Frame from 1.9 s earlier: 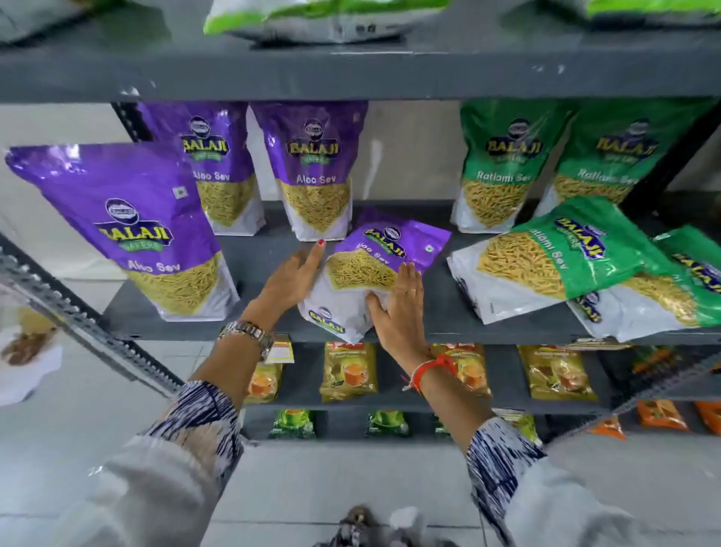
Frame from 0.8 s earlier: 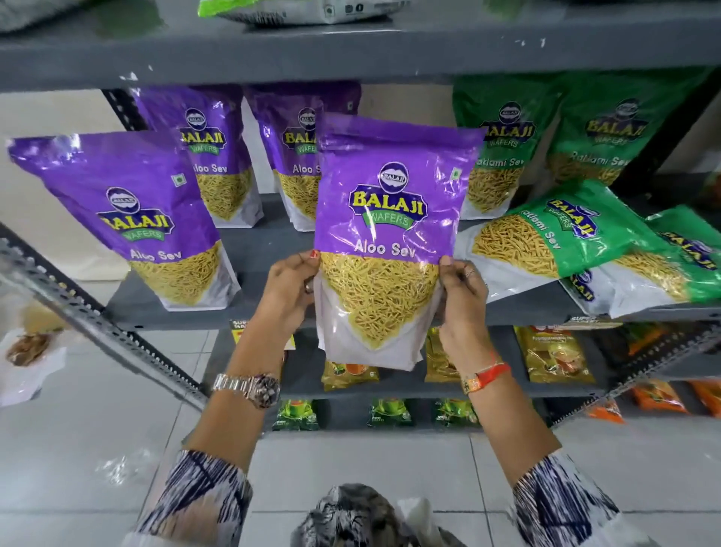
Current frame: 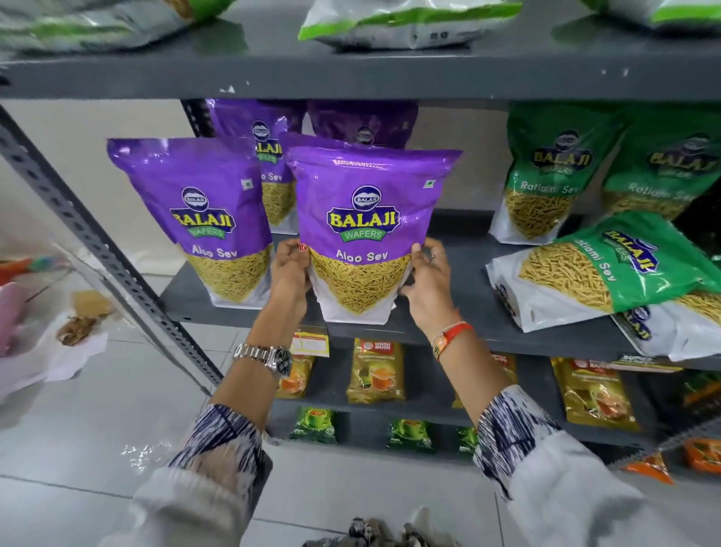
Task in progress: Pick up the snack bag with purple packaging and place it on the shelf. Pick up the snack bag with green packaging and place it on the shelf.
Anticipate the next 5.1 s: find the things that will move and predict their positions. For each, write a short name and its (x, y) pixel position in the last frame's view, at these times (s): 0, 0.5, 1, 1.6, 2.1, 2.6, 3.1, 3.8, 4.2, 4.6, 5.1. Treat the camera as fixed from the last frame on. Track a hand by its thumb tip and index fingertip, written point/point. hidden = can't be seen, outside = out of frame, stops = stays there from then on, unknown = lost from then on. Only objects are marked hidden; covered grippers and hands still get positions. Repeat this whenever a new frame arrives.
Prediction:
purple Aloo Sev snack bag: (360, 235) (344, 226) stops
green Ratlami Sev snack bag: (597, 271) (597, 271) (597, 271) (594, 273) (587, 282) (600, 260) (572, 237) (566, 230) stops
green Ratlami Sev snack bag: (687, 316) (687, 316) (687, 316) (687, 316) (687, 316) (687, 316) (687, 316) (687, 316) outside outside outside
left hand: (303, 257)/(308, 245) (296, 248)/(300, 236) (418, 283)/(390, 268) (563, 244)/(559, 244) (537, 263)/(540, 268) (514, 276)/(533, 280) (500, 247)/(520, 244) (498, 248)/(495, 234) (683, 267)/(678, 255) (678, 273)/(654, 279) (659, 290)/(663, 294)
right hand: (414, 243)/(411, 241) (392, 236)/(389, 234) (562, 292)/(583, 306) (608, 311)/(615, 316) (626, 318)/(638, 320) (660, 300)/(669, 298) (627, 263)/(625, 258) (662, 266)/(679, 254) unknown

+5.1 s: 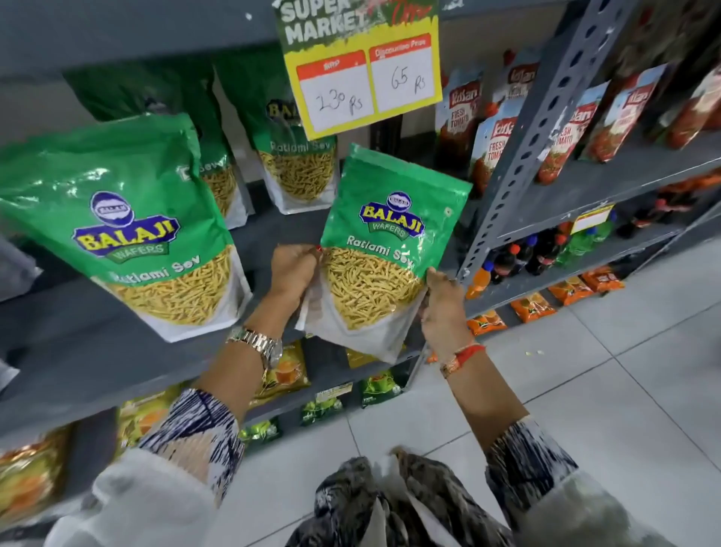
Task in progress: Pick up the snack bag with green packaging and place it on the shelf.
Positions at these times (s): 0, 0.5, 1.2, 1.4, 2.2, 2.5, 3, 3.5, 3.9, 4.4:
green Ratlami Sev snack bag: (141, 246) (141, 246) (141, 246) (141, 246) (141, 246) (141, 246) (141, 246) (154, 250) (169, 246) (178, 244)
green Ratlami Sev snack bag: (377, 250) (346, 268) (337, 194) (337, 195) (347, 203) stops
left hand: (316, 254)/(324, 255) (268, 311)/(276, 303) (272, 234)/(276, 227) (276, 232)/(278, 224) (284, 227)/(306, 228) (277, 250)/(275, 247) (83, 323)/(93, 312) (109, 285)/(130, 277) (121, 282)/(148, 273) (124, 289)/(150, 279)
right hand: (430, 272)/(427, 278) (413, 275)/(413, 281) (392, 192)/(388, 196) (389, 195)/(384, 196) (395, 200)/(371, 202) (404, 221)/(400, 225) (239, 278)/(248, 263) (210, 266)/(233, 256) (214, 260)/(256, 249) (241, 264)/(254, 254)

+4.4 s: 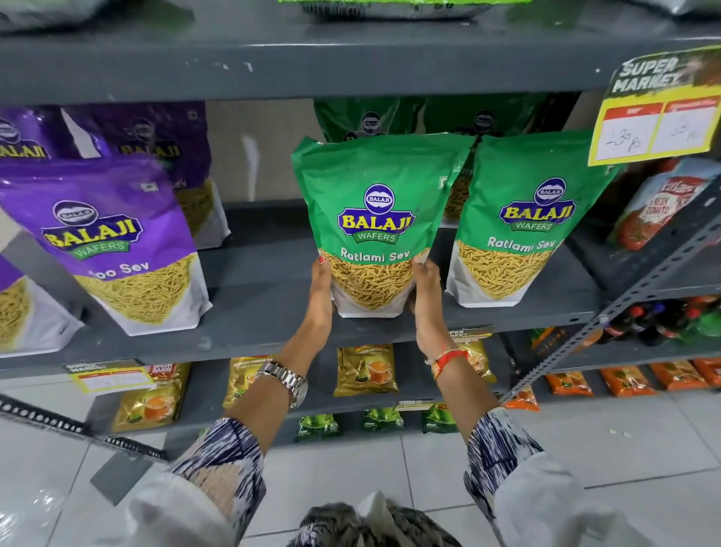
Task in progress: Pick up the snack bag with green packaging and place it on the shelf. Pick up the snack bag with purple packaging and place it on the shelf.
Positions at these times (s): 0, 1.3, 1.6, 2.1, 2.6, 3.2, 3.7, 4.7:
purple Aloo Sev snack bag: (110, 248) (110, 248) (124, 253) stops
purple Aloo Sev snack bag: (25, 307) (25, 307) (25, 307) (25, 307) (25, 307) (10, 265) (3, 272) (3, 272)
left hand: (327, 257)/(334, 255) (83, 291)/(99, 281) (84, 287)/(106, 280) (46, 311)/(67, 296) outside outside (49, 322)/outside (330, 262)/(338, 255)
right hand: (412, 259)/(415, 254) (188, 267)/(210, 263) (184, 281)/(192, 276) (175, 296)/(193, 289) outside/(51, 286) outside/(26, 287) (117, 345)/(156, 315) (397, 281)/(418, 259)

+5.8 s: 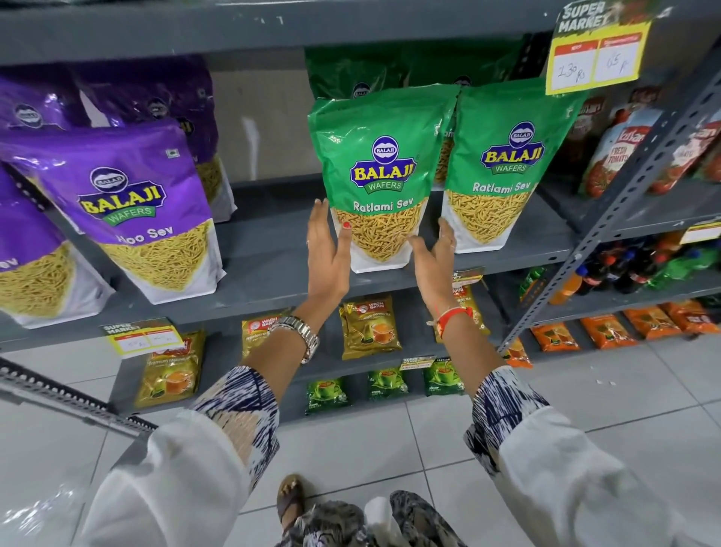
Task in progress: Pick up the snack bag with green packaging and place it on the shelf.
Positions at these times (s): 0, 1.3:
left hand: (347, 222)/(328, 201) (460, 203)/(447, 205)
right hand: (410, 236)/(433, 221) (528, 193)/(520, 201)

